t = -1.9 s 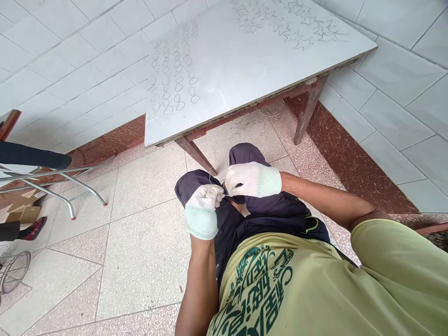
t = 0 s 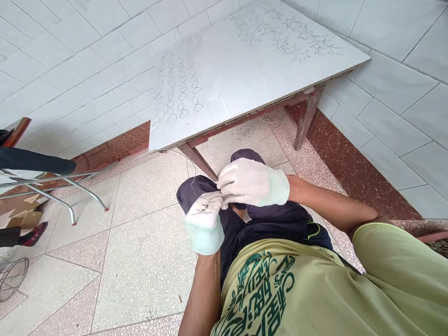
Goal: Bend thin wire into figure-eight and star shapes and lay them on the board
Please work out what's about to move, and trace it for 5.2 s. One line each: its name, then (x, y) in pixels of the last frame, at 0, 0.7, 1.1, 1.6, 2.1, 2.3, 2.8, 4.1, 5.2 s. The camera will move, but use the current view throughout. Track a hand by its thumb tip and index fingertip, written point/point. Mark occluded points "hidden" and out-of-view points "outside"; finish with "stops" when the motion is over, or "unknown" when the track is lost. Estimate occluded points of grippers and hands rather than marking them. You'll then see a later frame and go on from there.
thin metal wire: (202, 196) (203, 187) (207, 187) (205, 187) (213, 182) (218, 187) (242, 167) (229, 198) (224, 166)
left hand: (221, 197)/(223, 200) (218, 194)/(220, 196) (223, 197)/(223, 204) (219, 196)/(220, 206) (223, 194)/(223, 202) (225, 197)/(226, 198) (222, 203)/(223, 188) unknown
right hand: (220, 204)/(224, 200) (223, 204)/(230, 202) (229, 201)/(236, 202) (227, 208)/(228, 211) (227, 206)/(233, 208) (228, 207)/(236, 212) (233, 203)/(239, 207) (235, 206)/(235, 209) (226, 201)/(231, 207)

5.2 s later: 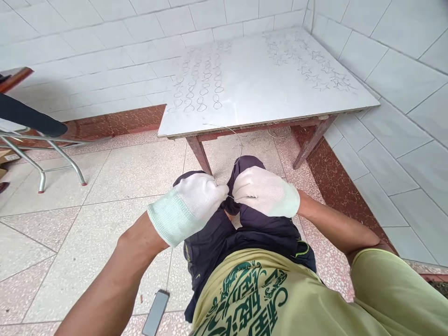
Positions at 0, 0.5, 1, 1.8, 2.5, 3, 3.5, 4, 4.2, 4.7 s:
thin metal wire: (237, 166) (227, 159) (190, 167) (203, 170) (195, 180) (198, 179) (200, 182) (195, 181) (195, 180) (197, 178)
left hand: (214, 194)/(214, 200) (216, 187)/(217, 192) (219, 175)/(223, 185) (224, 174)/(224, 172) (225, 189)/(234, 178) (226, 190)/(236, 176) (224, 188)/(228, 178) (217, 186)/(221, 178) stops
right hand: (233, 200)/(234, 207) (232, 195)/(232, 199) (228, 180)/(230, 189) (237, 173)/(236, 182) (232, 168)/(235, 179) (227, 179)/(235, 187) (234, 174)/(237, 181) (233, 166)/(237, 179) (236, 168)/(240, 178) (231, 175)/(234, 182)

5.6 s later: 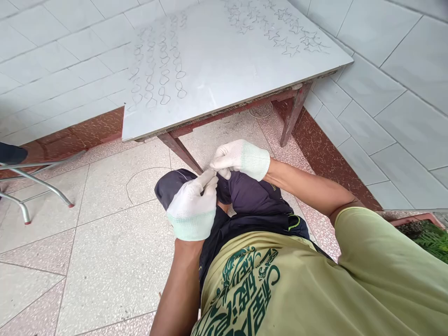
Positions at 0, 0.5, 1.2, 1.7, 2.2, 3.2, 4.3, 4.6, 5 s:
thin metal wire: (183, 175) (179, 179) (178, 174) (179, 167) (176, 169) (195, 174) (178, 181) (177, 185) (195, 184)
left hand: (208, 181)/(212, 170) (204, 182)/(210, 171) (208, 177)/(211, 175) (210, 178)/(214, 185) (205, 174)/(212, 178) (192, 180)/(196, 171) (195, 183)/(202, 180) (192, 184)/(201, 180) (189, 188)/(195, 183)
right hand: (208, 165)/(220, 167) (207, 162)/(219, 170) (199, 162)/(211, 169) (202, 161)/(213, 170) (201, 161)/(213, 171) (200, 155)/(210, 168) (199, 176)/(204, 179) (199, 175)/(202, 181) (201, 181)/(207, 186)

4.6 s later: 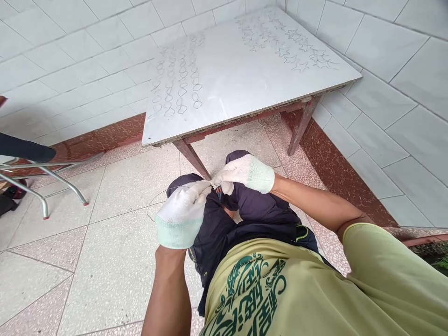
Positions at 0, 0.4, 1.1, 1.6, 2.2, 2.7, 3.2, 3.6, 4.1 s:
thin metal wire: (193, 189) (209, 188) (209, 189) (212, 188) (220, 189) (224, 192) (221, 191) (223, 190) (227, 190)
right hand: (214, 180)/(216, 186) (216, 186)/(220, 191) (215, 177)/(219, 186) (216, 183)/(222, 188) (226, 192)/(229, 196) (228, 195)/(231, 198) (223, 193)/(229, 196) (229, 196)/(230, 204) (231, 184)/(242, 193)

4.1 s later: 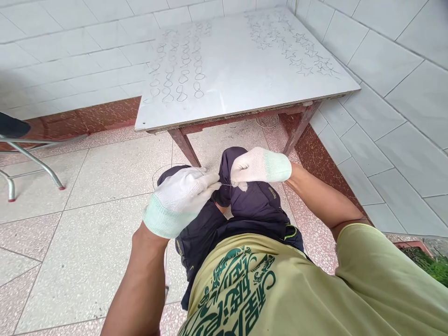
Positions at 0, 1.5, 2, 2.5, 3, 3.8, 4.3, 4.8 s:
thin metal wire: (223, 184) (189, 183) (181, 181) (194, 179) (187, 187) (190, 203) (200, 197) (197, 193)
left hand: (213, 182)/(213, 191) (196, 179)/(205, 196) (189, 181)/(196, 177) (197, 183)/(198, 178) (196, 184)/(191, 178) (200, 168)/(203, 179) (200, 172)/(203, 184) (189, 171)/(194, 182)
right hand: (228, 178)/(238, 187) (204, 176)/(216, 187) (194, 175)/(204, 187) (201, 171)/(211, 186) (199, 171)/(209, 186) (206, 175)/(217, 187) (203, 168)/(213, 183) (199, 175)/(217, 178)

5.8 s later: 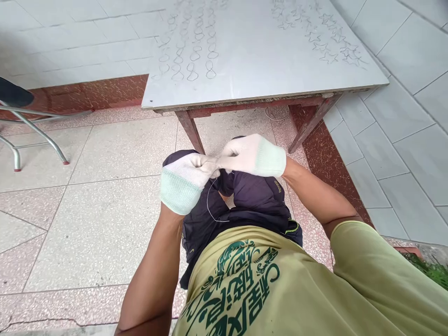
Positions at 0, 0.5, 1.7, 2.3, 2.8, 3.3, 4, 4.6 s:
thin metal wire: (209, 189) (218, 161) (216, 166) (215, 162) (217, 166) (224, 168) (221, 163) (219, 160)
left hand: (218, 161)/(217, 174) (214, 171)/(217, 165) (213, 168)/(217, 162) (216, 165)/(221, 166) (215, 169)/(222, 171) unknown
right hand: (220, 159)/(227, 169) (221, 152)/(230, 167) (216, 150)/(221, 159) (205, 157)/(218, 163) (209, 162)/(219, 164) (216, 170)/(226, 173) (220, 160)/(228, 169) (222, 154)/(220, 161)

